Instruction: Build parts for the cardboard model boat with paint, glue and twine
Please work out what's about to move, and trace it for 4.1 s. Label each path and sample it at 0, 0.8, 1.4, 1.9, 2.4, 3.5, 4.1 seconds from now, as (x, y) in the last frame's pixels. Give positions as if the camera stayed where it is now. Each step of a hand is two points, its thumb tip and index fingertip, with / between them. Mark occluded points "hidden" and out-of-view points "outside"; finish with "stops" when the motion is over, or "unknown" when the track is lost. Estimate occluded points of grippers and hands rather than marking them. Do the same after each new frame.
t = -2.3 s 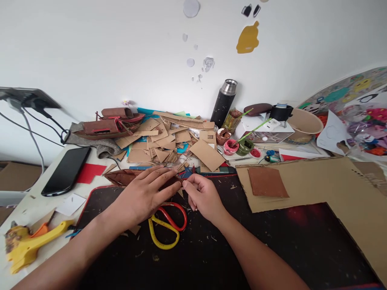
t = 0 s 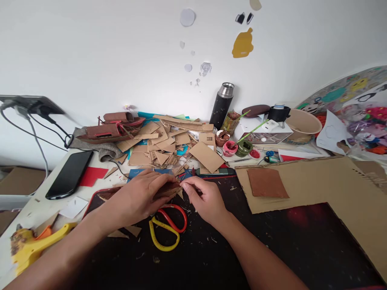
brown cardboard boat hull: (142, 192) (147, 193) (116, 173) (53, 167) hidden outside (92, 169)
yellow hot glue gun: (31, 246) (31, 246) (31, 246) (31, 246) (18, 256) (91, 183) (163, 170)
left hand: (171, 196)/(176, 184) (171, 194)/(175, 183) (143, 171)/(140, 158) (80, 164)/(68, 143) unknown
right hand: (184, 183)/(179, 189) (187, 180)/(181, 182) (186, 180)/(179, 184) (115, 222)/(127, 223) (41, 263)/(47, 235) (98, 180)/(110, 192) (159, 169)/(153, 177)

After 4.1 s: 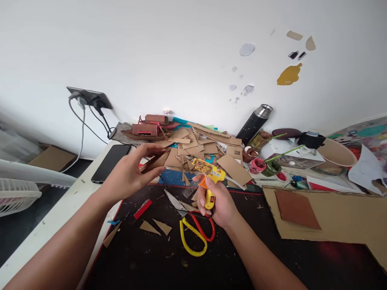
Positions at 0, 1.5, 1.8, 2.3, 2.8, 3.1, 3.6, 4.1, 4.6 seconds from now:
brown cardboard boat hull: (148, 164) (149, 167) (149, 167) (148, 168) (152, 170) (155, 172) stops
left hand: (165, 165)/(162, 149) (180, 169)/(184, 159) (181, 167)/(185, 159) (181, 167)/(188, 160) (183, 169)/(187, 160) stops
right hand: (206, 175)/(193, 180) (207, 177)/(199, 191) (207, 176)/(201, 192) (207, 176)/(202, 195) (204, 175)/(206, 199) (203, 175)/(206, 201) (203, 174)/(204, 198) (203, 173)/(206, 198) (205, 174)/(201, 189)

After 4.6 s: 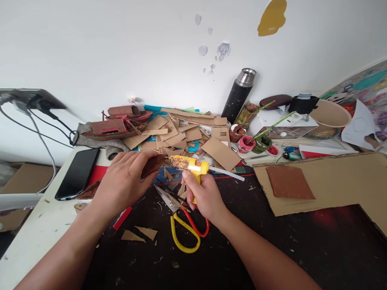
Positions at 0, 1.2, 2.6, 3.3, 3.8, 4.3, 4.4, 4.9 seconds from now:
brown cardboard boat hull: (121, 177) (123, 177) (124, 175) (124, 175) (113, 173) (59, 164) (43, 166) (6, 194)
yellow hot glue gun: (192, 168) (195, 167) (195, 167) (198, 167) (196, 167) (151, 203) (136, 216) (65, 253)
left hand: (159, 168)/(160, 157) (160, 168)/(161, 156) (160, 167)/(164, 158) (160, 167)/(167, 157) (151, 163)/(159, 153) (101, 153)/(99, 140) (88, 155)/(87, 141) (66, 176)/(70, 162)
right hand: (180, 169)/(182, 185) (183, 169)/(181, 183) (184, 169)/(182, 183) (187, 168)/(183, 181) (187, 170)/(182, 182) (142, 215)/(151, 207) (134, 227)/(143, 214) (81, 241)/(89, 236)

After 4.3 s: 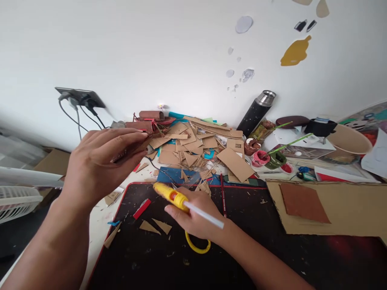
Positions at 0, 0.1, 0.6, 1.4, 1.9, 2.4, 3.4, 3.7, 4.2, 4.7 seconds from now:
brown cardboard boat hull: (118, 153) (110, 153) (90, 169) (134, 172) (163, 183) (194, 213) (191, 215) (193, 217) (200, 220) (195, 223)
yellow hot glue gun: (174, 197) (158, 207) (96, 230) (106, 213) stops
left hand: (144, 149)/(146, 138) (137, 149)/(139, 138) (123, 163)/(130, 152) (172, 170)/(185, 162) (194, 177)/(201, 166) (202, 176)/(199, 161) (204, 172)/(197, 171) (207, 175)/(200, 173) (201, 177)/(200, 172) (203, 177)/(197, 176)
right hand: (165, 207)/(170, 203) (156, 217)/(162, 207) (108, 222)/(112, 220) (182, 176)/(179, 179) (197, 175)/(194, 177) (202, 174)/(200, 178) (201, 177)/(196, 175) (202, 176)/(200, 180) (204, 178)/(204, 182) (203, 178)/(199, 180)

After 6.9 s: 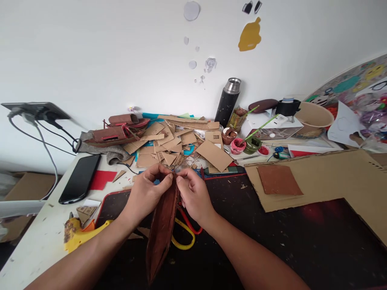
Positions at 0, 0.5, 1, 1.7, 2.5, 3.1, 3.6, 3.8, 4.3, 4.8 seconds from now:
brown cardboard boat hull: (162, 227) (141, 233) (141, 233) (139, 232) (146, 223) (148, 217) (145, 222) (145, 220) (154, 220) (153, 227)
left hand: (175, 174)/(170, 177) (172, 179)/(168, 182) (171, 180)/(168, 182) (172, 180)/(170, 185) (173, 177)/(172, 184) (173, 176)/(174, 179) (173, 176)/(168, 178) (170, 175)/(166, 177) (171, 173)/(166, 177) (172, 176)/(172, 177)
right hand: (174, 177)/(176, 182) (169, 180)/(176, 187) (171, 179)/(178, 187) (172, 179)/(178, 186) (174, 177)/(180, 184) (174, 175)/(181, 183) (173, 175)/(180, 183) (173, 174)/(178, 182) (170, 179)/(175, 180) (166, 184)/(173, 185)

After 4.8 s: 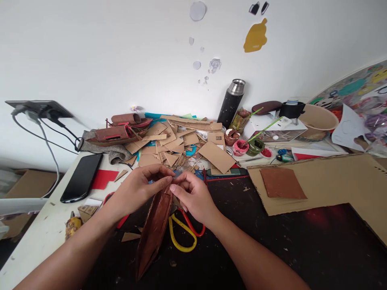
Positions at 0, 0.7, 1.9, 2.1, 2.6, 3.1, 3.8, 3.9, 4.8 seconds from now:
brown cardboard boat hull: (155, 229) (155, 233) (157, 233) (158, 232) (158, 233) (157, 234) stops
left hand: (175, 177)/(174, 178) (175, 173)/(172, 184) (162, 162)/(152, 177) (148, 155)/(138, 173) (173, 178)/(174, 182) (172, 164)/(165, 175) (164, 181)/(163, 187) (164, 182)/(162, 187) (168, 182)/(170, 180)

